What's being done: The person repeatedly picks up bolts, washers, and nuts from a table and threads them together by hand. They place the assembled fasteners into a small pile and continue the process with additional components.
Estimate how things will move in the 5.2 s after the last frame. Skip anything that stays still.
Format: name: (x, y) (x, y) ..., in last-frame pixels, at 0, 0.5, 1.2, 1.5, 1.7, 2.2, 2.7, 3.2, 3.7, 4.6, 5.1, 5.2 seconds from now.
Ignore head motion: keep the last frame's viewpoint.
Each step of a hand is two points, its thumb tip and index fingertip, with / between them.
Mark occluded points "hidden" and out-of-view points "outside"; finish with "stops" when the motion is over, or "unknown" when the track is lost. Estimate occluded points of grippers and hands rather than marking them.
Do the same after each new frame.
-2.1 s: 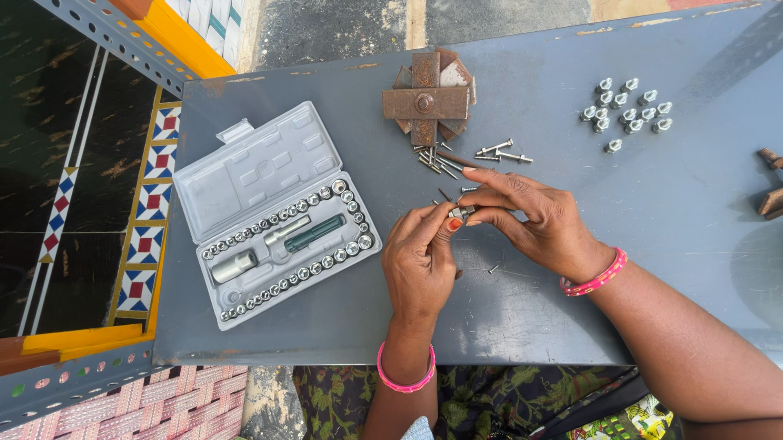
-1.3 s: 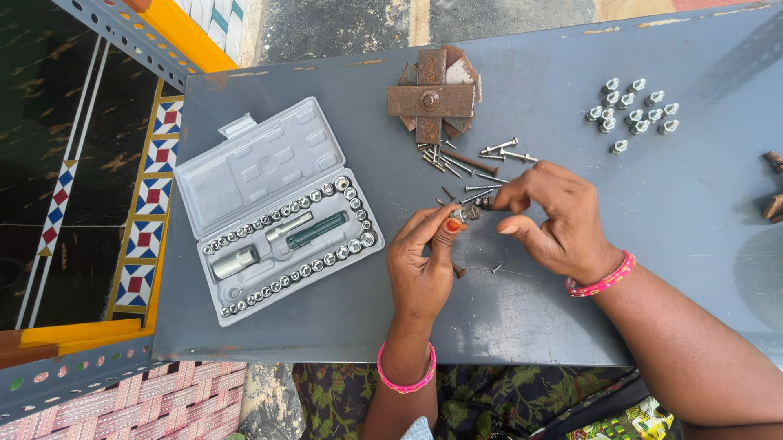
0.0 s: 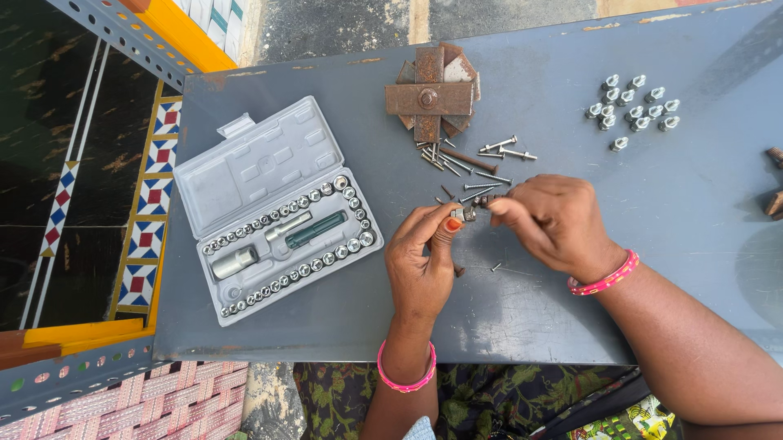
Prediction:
short silver hex bolt: (462, 214) (463, 213) (466, 215) (499, 172) (574, 143) (564, 137) stops
short silver hex bolt: (619, 143) (619, 143) (619, 143) (619, 143) (619, 143) (619, 143) (605, 149) (527, 164) (447, 209) (423, 211) (442, 215) (443, 214)
left hand: (457, 218)/(456, 202) (457, 216)/(456, 200) (456, 218)/(457, 198) (460, 213)/(446, 181) (461, 209)/(453, 180) (459, 214)/(459, 190) (451, 207)/(452, 186) (464, 212)/(457, 186) (451, 214)/(449, 191) (432, 212)/(429, 192) (451, 217)/(446, 195) (453, 218)/(448, 195)
right hand: (484, 205)/(494, 210) (486, 237)/(487, 200) (479, 226)/(476, 202) (505, 187)/(501, 165) (567, 138)/(575, 126) (623, 134)/(637, 118) (628, 143)/(622, 128) (552, 157)/(548, 149) (474, 211)/(464, 195) (462, 209)/(457, 189) (471, 225)/(467, 199) (471, 224)/(471, 202)

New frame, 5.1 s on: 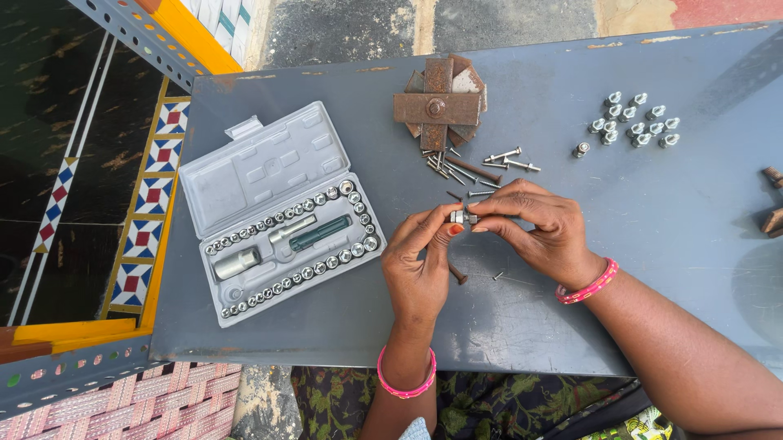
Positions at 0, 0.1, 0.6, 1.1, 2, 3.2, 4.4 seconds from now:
short silver hex bolt: (461, 218) (462, 216) (468, 219) (467, 219) (470, 220) hidden (577, 150)
short silver hex bolt: (609, 137) (609, 137) (609, 137) (609, 137) (609, 137) hidden (591, 128)
right hand: (478, 231)/(475, 206) (478, 231)/(479, 209) (482, 223)/(487, 216) (501, 219)/(501, 213) (482, 238)/(488, 212) (562, 142)/(579, 132) (600, 134)/(614, 125)

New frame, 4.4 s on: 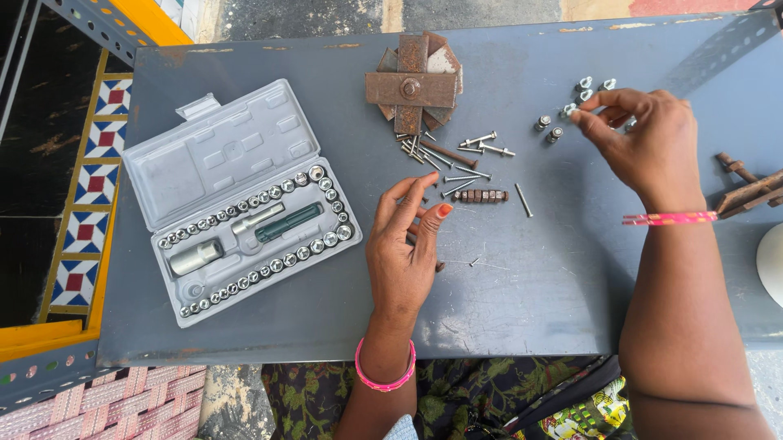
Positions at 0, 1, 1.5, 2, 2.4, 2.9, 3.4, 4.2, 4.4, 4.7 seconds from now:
short silver hex bolt: (574, 114) (437, 199) (436, 198) (452, 207) (456, 209) (452, 210) (459, 214) (455, 209) (464, 210) (464, 211)
left hand: (449, 209)/(438, 176) (435, 210)/(428, 185) (437, 210)/(425, 187) (445, 215)/(437, 188) (447, 216)/(442, 191) (449, 218)/(440, 194) (451, 221)/(444, 198) (438, 217)/(430, 194) (443, 216)/(437, 193) (448, 220)/(442, 196)
right hand: (579, 120)/(593, 111) (459, 218)/(453, 188) (456, 219)/(450, 195) (467, 219)/(463, 195) (470, 208)/(462, 195) (476, 224)/(479, 194) (476, 217)/(474, 206) (466, 226)/(477, 197) (460, 231)/(471, 201) (460, 234)/(468, 202)

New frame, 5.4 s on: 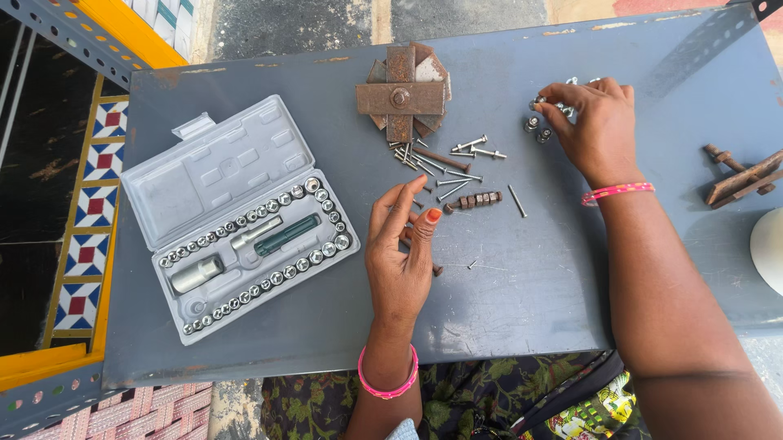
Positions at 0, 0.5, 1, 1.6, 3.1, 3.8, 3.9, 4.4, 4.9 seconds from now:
short silver hex bolt: (560, 109) (560, 109) (542, 103) (443, 212) (443, 217) stops
left hand: (440, 214)/(426, 181) (437, 214)/(424, 181) (436, 211)/(423, 181) (441, 222)/(438, 198) (441, 226)/(436, 201) stops
right hand: (540, 110)/(546, 99) (560, 107)/(565, 92) (546, 111)/(552, 101) (463, 223)/(453, 198) (459, 234)/(457, 207) (457, 237)/(460, 205) (458, 233)/(465, 212) (477, 245)/(469, 210) (469, 237)/(470, 217)

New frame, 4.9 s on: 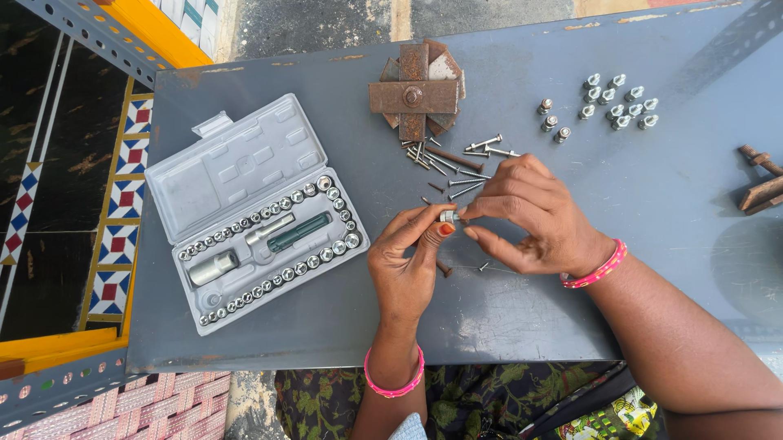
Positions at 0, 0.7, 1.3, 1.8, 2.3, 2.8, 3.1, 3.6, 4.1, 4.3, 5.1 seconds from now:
short silver hex bolt: (450, 216) (451, 216) (455, 216) (456, 217) (457, 209) (587, 85) (572, 95) stops
row of rusty nuts on a pin: (483, 198) (483, 198) (483, 198) (483, 198) (483, 198) (483, 198) (483, 198) (483, 198) (472, 207) stops
left hand: (453, 225)/(445, 201) (453, 224)/(448, 202) (452, 224)/(447, 202) (453, 224)/(449, 203) (447, 218)/(445, 189) (443, 208)/(424, 173) (443, 205)/(424, 171) (438, 202)/(417, 169) stops
right hand: (477, 235)/(479, 215) (478, 231)/(477, 215) (481, 226)/(485, 194) (468, 235)/(468, 206) (472, 224)/(475, 197) (593, 94)/(599, 80) (577, 101)/(584, 90) (513, 169)/(511, 148) (476, 232)/(461, 209) (472, 235)/(454, 214) (613, 100)/(625, 81)

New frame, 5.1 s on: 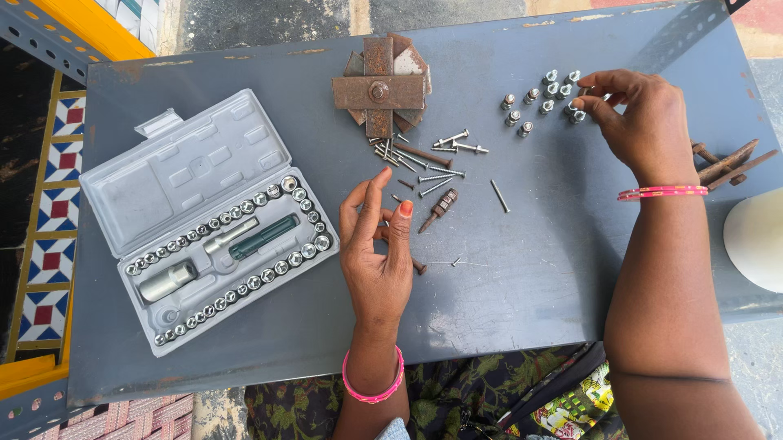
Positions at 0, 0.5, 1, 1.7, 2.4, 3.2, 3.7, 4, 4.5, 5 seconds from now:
stack of rusty metal plates bolted together: (380, 90) (380, 90) (380, 90) (380, 90) (380, 90) (380, 90) (380, 90) (395, 93) (388, 90) (399, 167)
left hand: (411, 207)/(390, 174) (412, 208)/(389, 173) (412, 207)/(389, 173) (413, 208)/(390, 174) (410, 210)/(388, 177) (425, 191)/(402, 158) (466, 115)/(400, 34) (456, 116)/(414, 36) (434, 99)/(402, 26) (370, 157)/(420, 122)
right hand: (575, 101)/(584, 82) (551, 113)/(554, 97) (548, 113)/(558, 97) (547, 104)/(559, 82) (532, 136)/(534, 128) (550, 117)/(552, 106) (548, 111)/(548, 103) (546, 111)/(546, 101) (544, 115)/(544, 105) (535, 132)/(532, 117)

